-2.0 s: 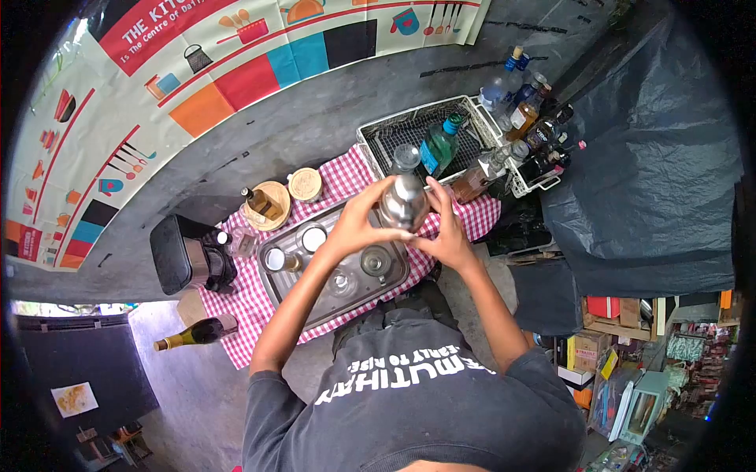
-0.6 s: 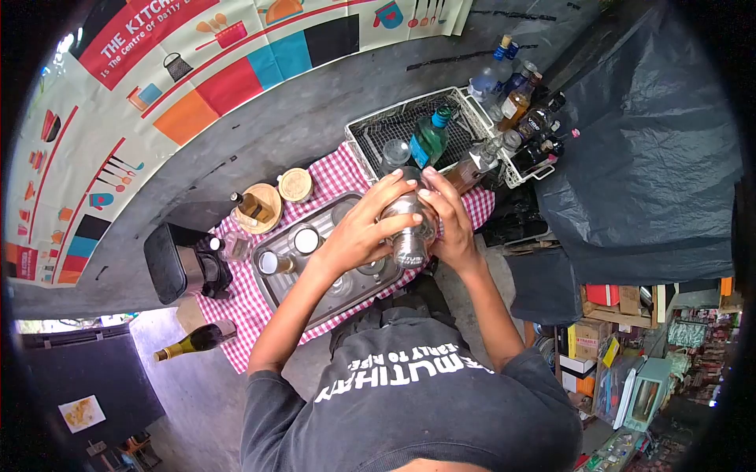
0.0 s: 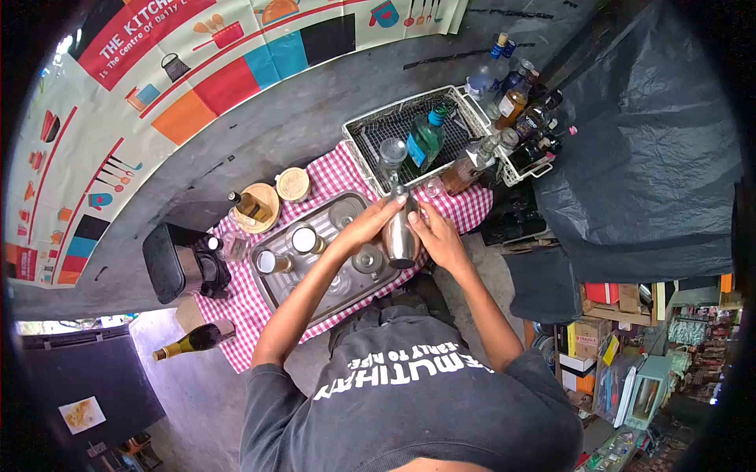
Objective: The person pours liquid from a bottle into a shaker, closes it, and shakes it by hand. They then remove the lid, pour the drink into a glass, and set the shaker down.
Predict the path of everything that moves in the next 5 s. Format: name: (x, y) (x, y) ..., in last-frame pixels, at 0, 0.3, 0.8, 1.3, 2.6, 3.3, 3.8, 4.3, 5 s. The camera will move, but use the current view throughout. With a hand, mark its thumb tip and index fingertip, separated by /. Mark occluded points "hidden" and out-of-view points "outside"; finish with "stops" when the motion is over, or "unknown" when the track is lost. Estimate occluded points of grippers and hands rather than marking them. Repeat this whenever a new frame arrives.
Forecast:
stainless steel cocktail shaker: (400, 234) (395, 241) (406, 220) (399, 205) (409, 230) (399, 247) (400, 213) (409, 228) (407, 249)
small steel shaker cap: (400, 195) (403, 207) (407, 216) (398, 180) (408, 261) (393, 213) (403, 189) (410, 241) (405, 216)
left hand: (400, 196)/(403, 209) (392, 204)/(404, 224) (408, 252)/(405, 186) (409, 235)/(389, 174) (405, 256)/(416, 202) (386, 209)/(390, 228) (411, 239)/(401, 187) (406, 259)/(419, 203) (406, 211)/(399, 236)
right hand: (411, 216)/(416, 201) (406, 226)/(409, 211) (415, 245)/(416, 191) (403, 239)/(415, 183) (410, 226)/(424, 197) (399, 231)/(394, 247) (400, 250)/(411, 191) (404, 239)/(423, 196) (415, 218)/(403, 241)

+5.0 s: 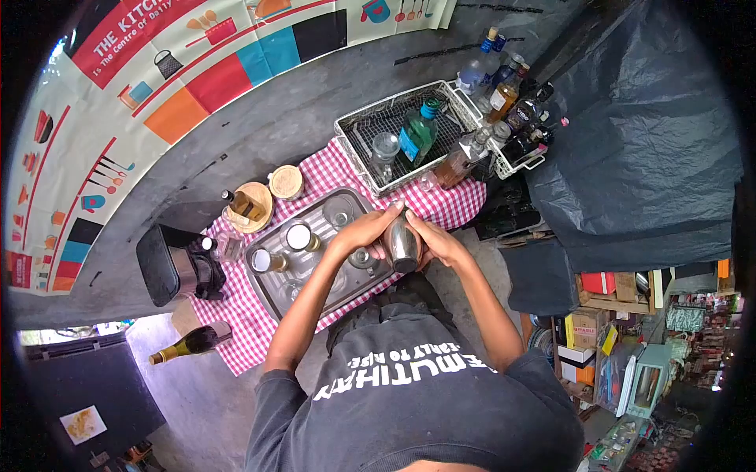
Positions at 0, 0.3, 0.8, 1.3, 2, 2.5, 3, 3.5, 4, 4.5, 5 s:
stainless steel cocktail shaker: (403, 242) (400, 216) (409, 221) (405, 226) (411, 207) (409, 212) (416, 204) (416, 173) (407, 175) (418, 188) (413, 195)
small steel shaker cap: (399, 209) (401, 180) (413, 256) (399, 186) (416, 180) (413, 175) (414, 165) (422, 134) (408, 135) (415, 146) (406, 154)
left hand: (401, 204)/(394, 230) (408, 214)/(396, 181) (418, 260)/(418, 194) (398, 201)/(384, 199) (409, 220)/(398, 180) (373, 190)/(385, 188) (366, 195)/(372, 191) (363, 198)/(370, 193) (364, 212)/(369, 206) (376, 202)/(382, 197) (381, 198)/(385, 194)
right hand: (410, 210)/(398, 235) (398, 237)/(406, 193) (406, 228)/(420, 192) (400, 222)/(404, 202) (416, 209)/(414, 187) (420, 190)/(399, 194) (423, 180)/(401, 188) (429, 147)/(403, 156) (417, 149)/(389, 160) (430, 164)/(399, 167) (423, 175)/(392, 180)

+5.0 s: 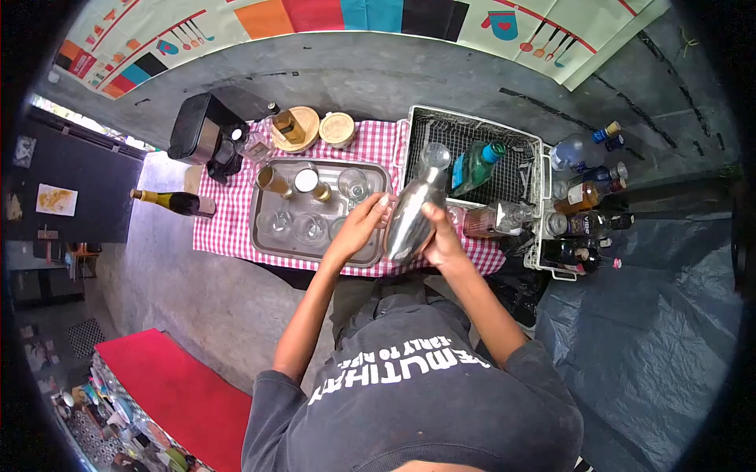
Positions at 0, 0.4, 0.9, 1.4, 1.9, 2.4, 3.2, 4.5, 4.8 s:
stainless steel cocktail shaker: (412, 218) (420, 196) (395, 182) (400, 196) (409, 210) (397, 215) (408, 203) (389, 200) (385, 198)
small steel shaker cap: (435, 177) (447, 162) (399, 156) (416, 171) (422, 183) (413, 191) (418, 175) (419, 216) (414, 219)
left hand: (384, 200)/(395, 199) (406, 229)/(400, 193) (409, 219)/(391, 162) (418, 223)/(397, 175) (425, 235)/(402, 191) (405, 243)/(398, 187) (421, 231)/(408, 179) (405, 227)/(389, 188) (402, 226)/(384, 187)
right hand: (429, 208)/(410, 191) (430, 188)/(429, 174) (388, 197)/(402, 154) (403, 178)/(409, 162) (413, 176)/(430, 180) (398, 194)/(409, 179) (403, 176)/(417, 168) (408, 220)/(413, 204) (406, 226)/(411, 208)

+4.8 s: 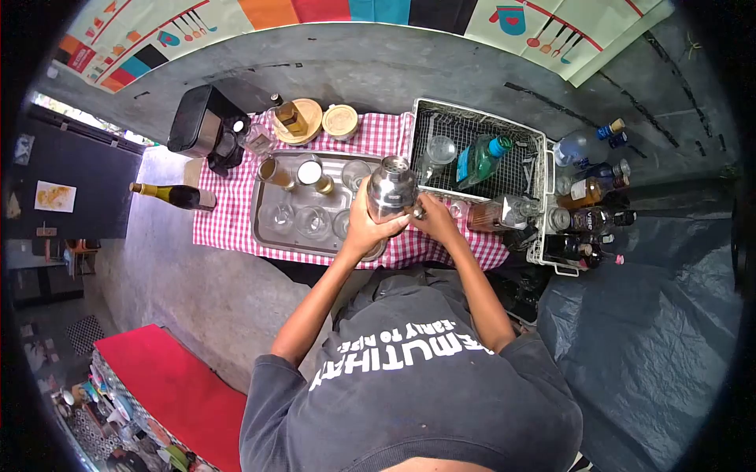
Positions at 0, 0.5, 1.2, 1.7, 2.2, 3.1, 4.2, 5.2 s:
stainless steel cocktail shaker: (392, 190) (386, 183) (383, 185) (386, 183) (399, 192) (412, 181) (412, 187) (395, 217)
left hand: (409, 218)/(391, 179) (405, 209)/(384, 172) (402, 212)/(380, 172) (404, 209)/(385, 172) (409, 220)/(393, 171) (369, 184)/(349, 154) (365, 197)/(350, 164) (369, 191)/(365, 157)
right hand: (410, 220)/(415, 201) (419, 211)/(426, 195) (418, 217)/(422, 200) (402, 230)/(411, 165) (383, 228)/(411, 163) (391, 202)/(421, 160) (390, 206)/(422, 167) (369, 235)/(409, 196)

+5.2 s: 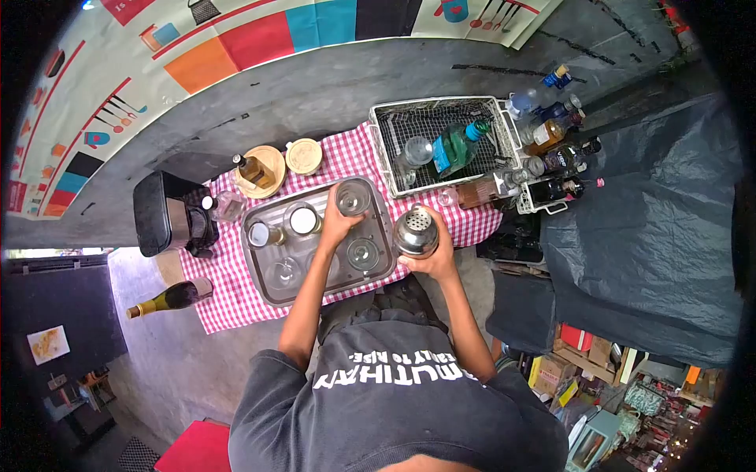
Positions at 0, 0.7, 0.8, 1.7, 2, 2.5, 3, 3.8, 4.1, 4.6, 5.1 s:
stainless steel cocktail shaker: (416, 232) (419, 264) (418, 270) (407, 291) (406, 292) (408, 292) (409, 293) (412, 297) (410, 296) stops
clear drinking glass: (352, 198) (379, 232) (379, 237) (372, 260) stops
left hand: (366, 214)/(347, 184) (391, 249)/(371, 208) (392, 255)/(371, 214) (388, 277)/(367, 236) (388, 278)/(365, 238) (387, 280)/(367, 239) stops
right hand: (400, 259)/(418, 209) (404, 295)/(423, 239) (404, 299)/(422, 245) (398, 319)/(410, 267) (397, 319)/(408, 267) (399, 322)/(409, 267) (402, 322)/(410, 268) (405, 324)/(412, 274) (404, 323)/(411, 274) (402, 320)/(409, 270) (402, 317)/(409, 269)

